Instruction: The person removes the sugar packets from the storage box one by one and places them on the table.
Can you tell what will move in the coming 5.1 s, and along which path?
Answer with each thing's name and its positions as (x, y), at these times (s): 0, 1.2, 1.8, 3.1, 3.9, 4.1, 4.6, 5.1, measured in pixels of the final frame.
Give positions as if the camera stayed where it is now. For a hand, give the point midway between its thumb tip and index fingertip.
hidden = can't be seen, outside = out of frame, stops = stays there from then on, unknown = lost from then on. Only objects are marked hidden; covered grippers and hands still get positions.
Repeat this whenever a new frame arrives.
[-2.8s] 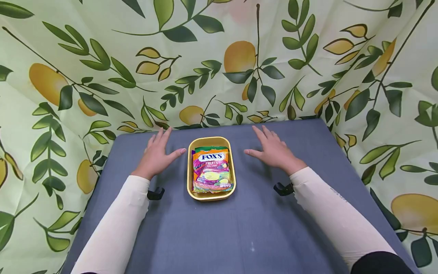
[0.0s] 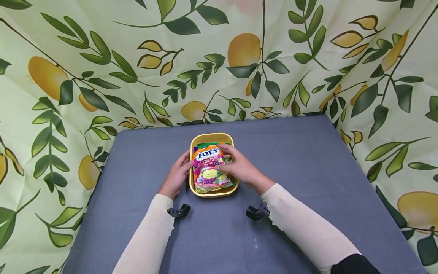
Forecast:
orange and pink Fox's Fruits candy packet: (211, 167) (214, 163) (221, 158) (253, 140) (255, 145) stops
right hand: (217, 156) (222, 154) (229, 149) (267, 132) (266, 136) (265, 138) (267, 141) (276, 139)

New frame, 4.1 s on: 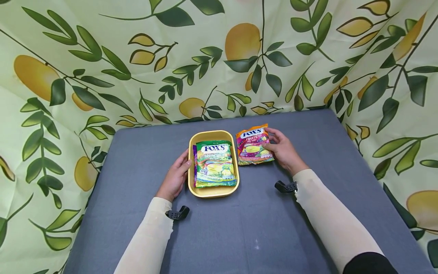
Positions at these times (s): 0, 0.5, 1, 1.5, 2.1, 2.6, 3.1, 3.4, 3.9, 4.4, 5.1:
right hand: (267, 135) (268, 138) (278, 136) (286, 135) (287, 133) (274, 131) (252, 137) (237, 140) (220, 149) (214, 150) (214, 150)

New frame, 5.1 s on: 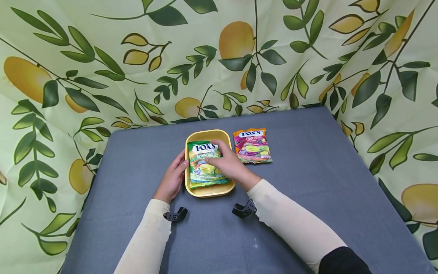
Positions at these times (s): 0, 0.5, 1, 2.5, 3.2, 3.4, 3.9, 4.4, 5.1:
green Fox's Spring Tea candy packet: (207, 164) (207, 164) (207, 165) (211, 161) (218, 155) (222, 153) (233, 148) (246, 142) (268, 138)
right hand: (210, 150) (212, 150) (212, 151) (216, 149) (226, 143) (232, 141) (244, 136) (260, 131) (284, 127)

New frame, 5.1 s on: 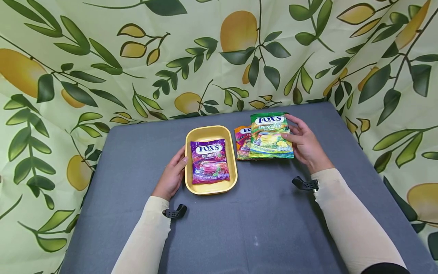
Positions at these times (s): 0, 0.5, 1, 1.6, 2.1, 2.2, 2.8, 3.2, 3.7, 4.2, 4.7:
green Fox's Spring Tea candy packet: (271, 135) (283, 137) (289, 139) stops
right hand: (287, 123) (300, 124) (304, 127) (304, 129) (319, 128) (321, 128) (316, 124) (297, 122) (270, 123) (243, 134) (218, 147)

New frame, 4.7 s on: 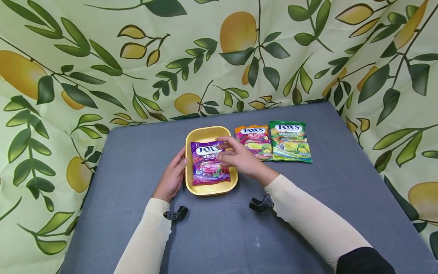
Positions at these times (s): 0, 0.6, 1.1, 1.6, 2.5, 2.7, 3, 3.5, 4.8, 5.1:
purple Fox's Berries candy packet: (210, 163) (210, 163) (209, 163) (208, 161) (208, 162) (207, 162) (207, 162) (208, 161) (209, 155) (215, 152)
right hand: (218, 147) (210, 150) (214, 150) (213, 148) (212, 151) (212, 151) (213, 151) (214, 150) (220, 144) (227, 142)

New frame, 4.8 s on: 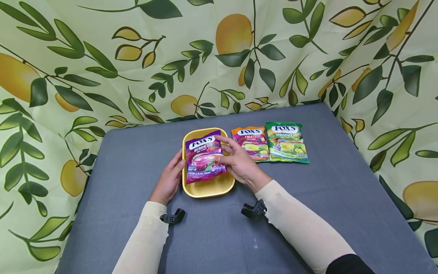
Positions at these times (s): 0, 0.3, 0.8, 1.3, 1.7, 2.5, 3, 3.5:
purple Fox's Berries candy packet: (205, 157) (212, 153) (233, 150) (253, 150) (259, 156) (260, 180) (259, 183) (259, 184)
right hand: (217, 146) (224, 143) (247, 140) (268, 140) (276, 146) (277, 172) (274, 179) (282, 173)

